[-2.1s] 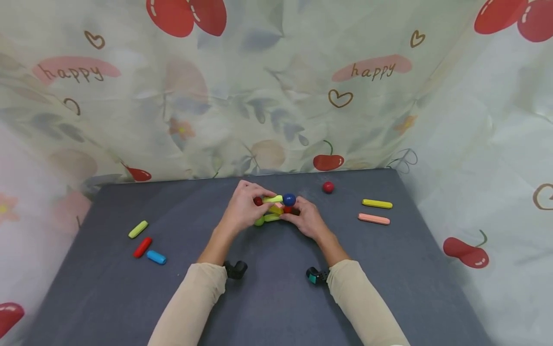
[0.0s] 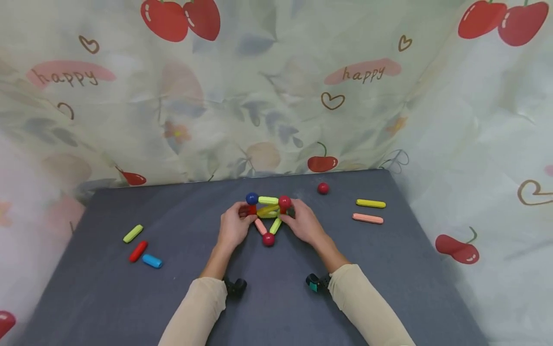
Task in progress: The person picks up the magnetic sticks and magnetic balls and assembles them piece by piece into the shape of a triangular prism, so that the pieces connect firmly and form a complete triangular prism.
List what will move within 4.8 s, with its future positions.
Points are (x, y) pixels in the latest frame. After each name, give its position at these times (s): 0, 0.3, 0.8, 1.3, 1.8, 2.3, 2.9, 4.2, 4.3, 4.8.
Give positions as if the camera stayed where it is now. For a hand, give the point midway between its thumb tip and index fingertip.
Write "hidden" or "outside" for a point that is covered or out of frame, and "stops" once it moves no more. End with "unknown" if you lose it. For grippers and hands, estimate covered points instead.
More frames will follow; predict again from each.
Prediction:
magnetic stick-and-ball structure: (269, 215) (272, 210) (273, 205) stops
short lime magnetic stick: (268, 200) (272, 193) (272, 189) stops
short red magnetic stick: (138, 251) (138, 251) (137, 248) (136, 245) (221, 211) (271, 221) stops
red magnetic ball: (323, 188) (323, 188) (323, 188) (323, 188) (323, 188) (323, 188) (323, 188) (286, 202) (277, 207) (272, 213)
left hand: (254, 208) (243, 206) (159, 223) (143, 235) (228, 209) (275, 219) (269, 216) (258, 201) stops
right hand: (281, 211) (282, 206) (282, 203) (282, 203) (281, 202) (281, 201) (284, 201) (282, 203) (275, 207) (270, 216)

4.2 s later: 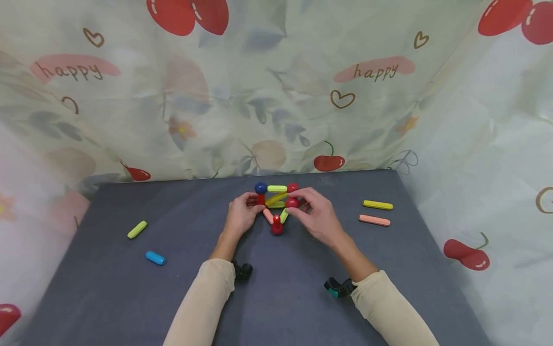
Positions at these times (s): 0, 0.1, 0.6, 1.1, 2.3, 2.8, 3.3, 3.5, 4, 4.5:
short red magnetic stick: (276, 222) (276, 222) (276, 222) (287, 217) (296, 205) stops
red magnetic ball: (292, 203) (283, 207) (277, 213) (288, 208) (298, 197) stops
long pink magnetic stick: (374, 220) (374, 220) (374, 220) (374, 220) (374, 220) (359, 220) (325, 186) (302, 177) (283, 189) (280, 198)
left hand: (263, 199) (263, 199) (262, 199) (263, 205) (268, 215) stops
right hand: (288, 203) (280, 208) (275, 215) (286, 221) (359, 210) (358, 219) (320, 181) (301, 172) (281, 184) (280, 199)

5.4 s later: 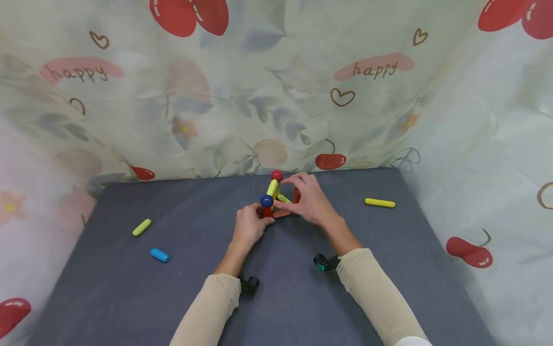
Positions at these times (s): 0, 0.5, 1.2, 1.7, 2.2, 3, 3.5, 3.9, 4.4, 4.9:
magnetic stick-and-ball structure: (276, 200) (280, 201) (281, 200) (281, 200) (281, 200) (286, 204) (282, 201) (279, 196) (281, 200) (277, 198)
short red magnetic stick: (296, 200) (296, 200) (296, 200) (296, 200) (296, 200) (296, 200) (296, 200) (292, 211) (275, 218) (261, 207)
red magnetic ball: (299, 195) (299, 195) (299, 195) (299, 195) (299, 195) (299, 195) (299, 195) (294, 203) (274, 210) (259, 200)
long pink magnetic stick: (282, 205) (284, 205) (284, 205) (284, 205) (284, 205) (284, 205) (284, 205) (278, 207) (274, 203) (270, 199)
short lime magnetic stick: (142, 227) (142, 227) (144, 226) (145, 225) (244, 181) (283, 196) (284, 197) (279, 198) (270, 195) (267, 186)
left hand: (270, 212) (271, 211) (170, 205) (152, 218) (245, 181) (286, 193) (275, 192) (271, 206) (273, 209) (267, 209)
right hand: (281, 196) (292, 208) (291, 209) (292, 209) (292, 209) (292, 207) (292, 208) (288, 214) (295, 206) (293, 209)

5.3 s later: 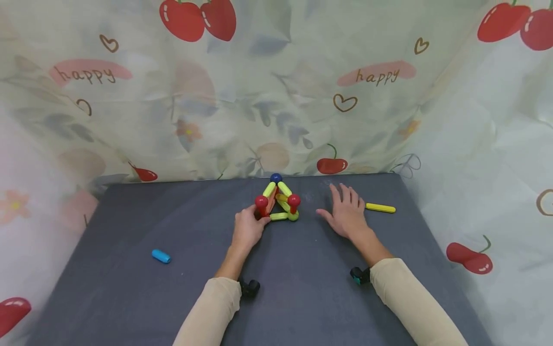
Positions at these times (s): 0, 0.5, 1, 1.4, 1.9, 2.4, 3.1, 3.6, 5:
long yellow magnetic stick: (380, 208) (380, 208) (372, 206) (351, 196) (296, 179) (281, 202) (277, 207) stops
left hand: (268, 212) (268, 212) (268, 212) (269, 213) (268, 212) (268, 212) (269, 212) (270, 213) (172, 236)
right hand: (323, 197) (354, 200) (369, 206) (347, 196) (295, 181) (278, 202) (276, 204) (277, 205) (290, 211)

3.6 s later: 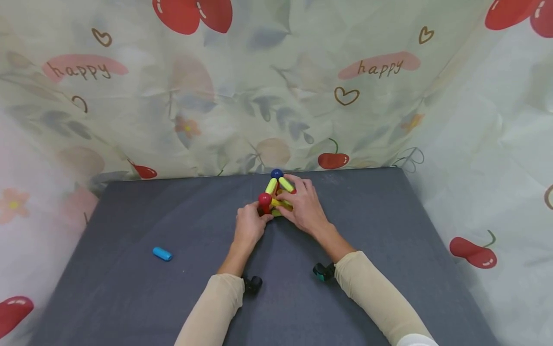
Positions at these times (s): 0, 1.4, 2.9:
short blue magnetic stick: (162, 254) (162, 254) (278, 190)
left hand: (270, 210) (173, 234) (277, 183)
right hand: (277, 202) (291, 207) (291, 207)

